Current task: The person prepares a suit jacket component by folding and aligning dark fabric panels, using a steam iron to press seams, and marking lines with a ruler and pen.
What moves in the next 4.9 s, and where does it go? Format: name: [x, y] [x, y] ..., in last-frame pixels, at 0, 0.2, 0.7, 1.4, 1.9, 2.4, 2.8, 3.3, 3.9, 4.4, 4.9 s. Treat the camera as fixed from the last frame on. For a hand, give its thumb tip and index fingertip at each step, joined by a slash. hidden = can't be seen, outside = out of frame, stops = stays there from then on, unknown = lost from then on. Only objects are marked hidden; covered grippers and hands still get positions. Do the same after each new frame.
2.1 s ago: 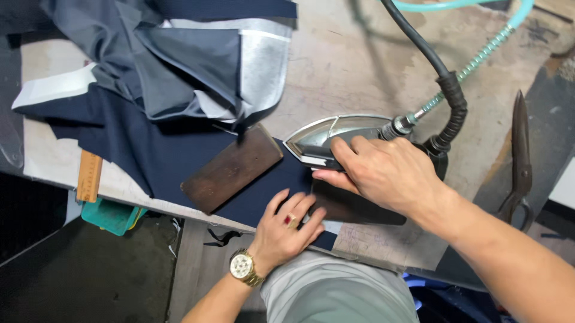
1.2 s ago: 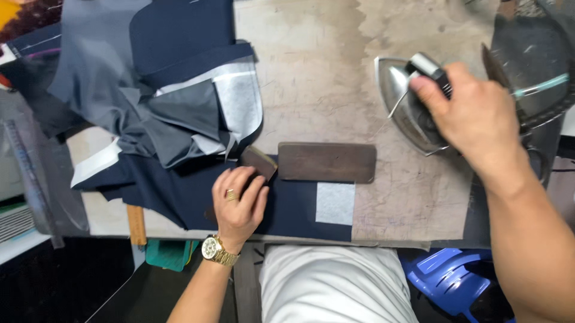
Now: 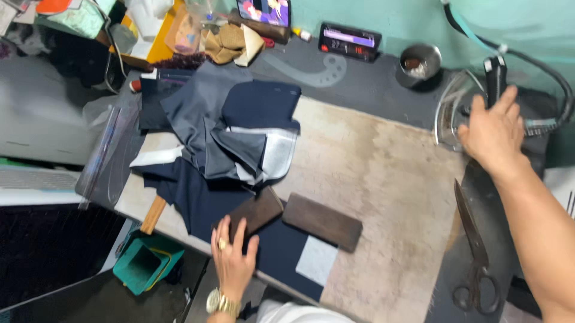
steam iron: [476, 106] [472, 121] stops
dark rectangular pressing block: [252, 215] [253, 217] [254, 216] [255, 214] [241, 219] [253, 222] [348, 236] [392, 182] [391, 169] [398, 159] [404, 152]
dark rectangular pressing block: [322, 222] [322, 222] [322, 222] [317, 217] [311, 219] [337, 230] [413, 282] [422, 281] stops
navy jacket panel with gray lining: [225, 157] [225, 157] [225, 157] [225, 157] [225, 157] [225, 157] [225, 157] [225, 157] [222, 154] [249, 146] [259, 149]
large tailor's shears: [474, 251] [474, 251] [468, 263] [469, 273] stops
left hand: [255, 238]/[245, 221] [257, 233]/[250, 218] [259, 230]/[253, 217] [263, 231]/[249, 211] [248, 236]/[238, 217] [252, 237]/[247, 219] [332, 241]/[352, 228] [293, 181]/[296, 165] [204, 139]/[206, 140] [288, 128]/[292, 122] [306, 209]/[326, 176]
right hand: [465, 128]/[481, 103] [460, 155]/[481, 140] [459, 274]/[475, 278] [311, 232]/[320, 208] [304, 233]/[309, 215] [326, 243]/[337, 227] [394, 288]/[418, 283] [375, 191]/[385, 176] [294, 145]/[299, 132] [382, 172]/[397, 159] [353, 202]/[363, 198]

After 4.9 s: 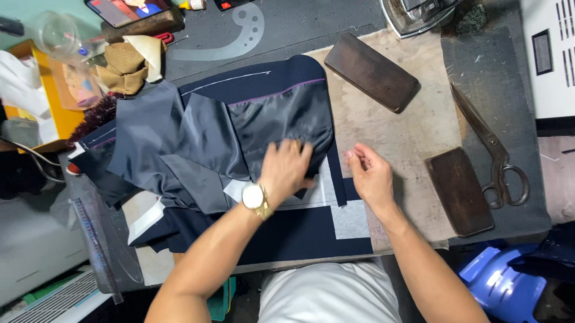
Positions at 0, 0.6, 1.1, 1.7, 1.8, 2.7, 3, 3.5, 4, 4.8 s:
navy jacket panel with gray lining: [229, 161] [220, 165] [217, 167] [216, 163] [217, 164] [218, 167] [220, 165] [228, 170] stops
left hand: [310, 187]/[309, 145] [252, 125]/[250, 115] [262, 143]/[262, 128] [271, 158]/[272, 145] [278, 159]/[279, 145] [289, 162]/[289, 151] [289, 166]/[289, 156] [197, 64]/[189, 53] [180, 25]/[171, 17] [288, 72]/[283, 51]
right hand: [348, 155]/[356, 145] [296, 143]/[303, 132] [295, 120]/[302, 129] [327, 132]/[332, 135] [328, 135]/[333, 137] [298, 129]/[302, 121] [302, 142]/[305, 131] [338, 142]/[351, 132] [344, 143]/[351, 137] [334, 156]/[341, 142]

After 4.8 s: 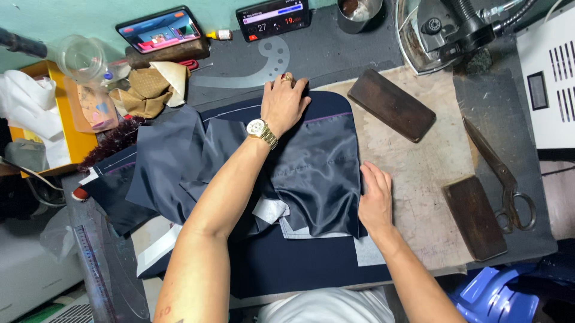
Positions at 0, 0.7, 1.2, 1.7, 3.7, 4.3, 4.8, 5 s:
navy jacket panel with gray lining: [247, 193] [247, 193] [247, 193] [240, 194] [249, 188] [239, 191] [245, 205] [245, 208]
left hand: [309, 101]/[305, 81] [210, 53]/[200, 46] [272, 84]/[267, 75] [315, 125]/[305, 120] [307, 105]/[303, 98] [283, 239]/[284, 229] [230, 262]/[215, 252] [241, 260]/[235, 248]
right hand: [354, 182]/[361, 168] [370, 197]/[361, 172] [358, 184]/[362, 173] [354, 192]/[355, 180] [361, 177]/[373, 161] [359, 197]/[371, 185] [380, 223]/[394, 205] [368, 231]/[385, 209]

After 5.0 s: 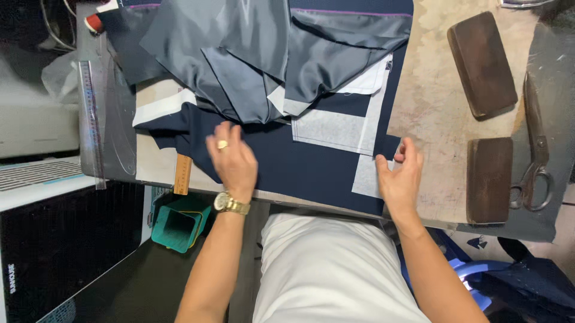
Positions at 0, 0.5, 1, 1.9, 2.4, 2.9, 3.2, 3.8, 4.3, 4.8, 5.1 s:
navy jacket panel with gray lining: [265, 94] [265, 81] [267, 83] [268, 78] [261, 84] [266, 82] [266, 76] [267, 80] [264, 85] stops
left hand: [247, 140]/[244, 126] [273, 108]/[268, 116] [285, 110]/[281, 110] [341, 147]/[353, 130] [281, 113]/[279, 109] [253, 22]/[255, 3] [282, 116]/[288, 102] [292, 122]/[299, 105] [314, 74]/[322, 50] [294, 142]/[279, 120] [286, 136]/[284, 123]
right hand: [382, 157]/[409, 138] [329, 141]/[333, 135] [295, 149]/[300, 135] [393, 103]/[405, 91] [327, 54]/[330, 36] unknown

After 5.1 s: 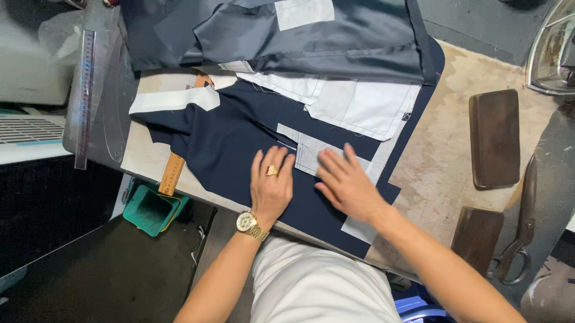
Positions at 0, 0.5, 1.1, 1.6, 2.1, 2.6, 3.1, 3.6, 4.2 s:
steam iron: [553, 54] [553, 54] [510, 147] [338, 172] [321, 151] [325, 154] [330, 158] stops
dark rectangular pressing block: [495, 138] [495, 138] [495, 138] [495, 138] [495, 138] [495, 138] [494, 128] [415, 232] [253, 193]
left hand: [288, 167]/[289, 154] [296, 160]/[297, 148] [282, 148]/[288, 139] [274, 145]/[281, 136] [237, 116]/[240, 102] [226, 113]/[232, 100] [227, 168]/[232, 164] [283, 255]/[278, 219] [244, 182]/[250, 165]

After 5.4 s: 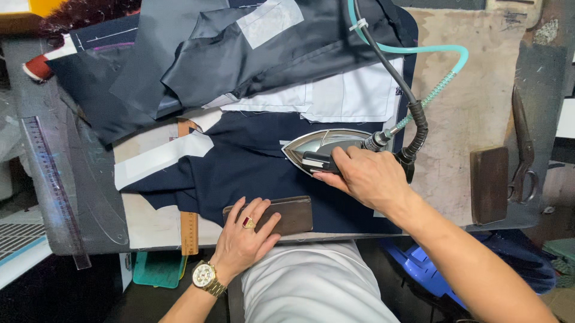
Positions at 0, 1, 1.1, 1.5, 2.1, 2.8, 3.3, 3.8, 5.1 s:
steam iron: [341, 157] [375, 225] [393, 248] [475, 155] [494, 70] [478, 74] [497, 8] hidden hidden
dark rectangular pressing block: [270, 216] [332, 157] [332, 161] [327, 159] [334, 159] [318, 154] [302, 170] stops
dark rectangular pressing block: [489, 185] [489, 185] [489, 185] [489, 185] [489, 185] [489, 185] [489, 185] [489, 185] [508, 186]
left hand: [278, 233]/[277, 216] [324, 175]/[340, 153] [322, 175]/[339, 154] [320, 180]/[338, 156] [328, 172]/[335, 161] [326, 175]/[323, 147] [328, 185]/[296, 170] [308, 184]/[293, 169] [306, 186]/[293, 170]
right hand: [316, 179]/[351, 168] [359, 235]/[388, 234] [394, 243]/[416, 240] [490, 141]/[503, 161] [483, 110]/[522, 73] [506, 64]/[530, 28] outside [523, 64]/[547, 53] [476, 172]/[511, 160]

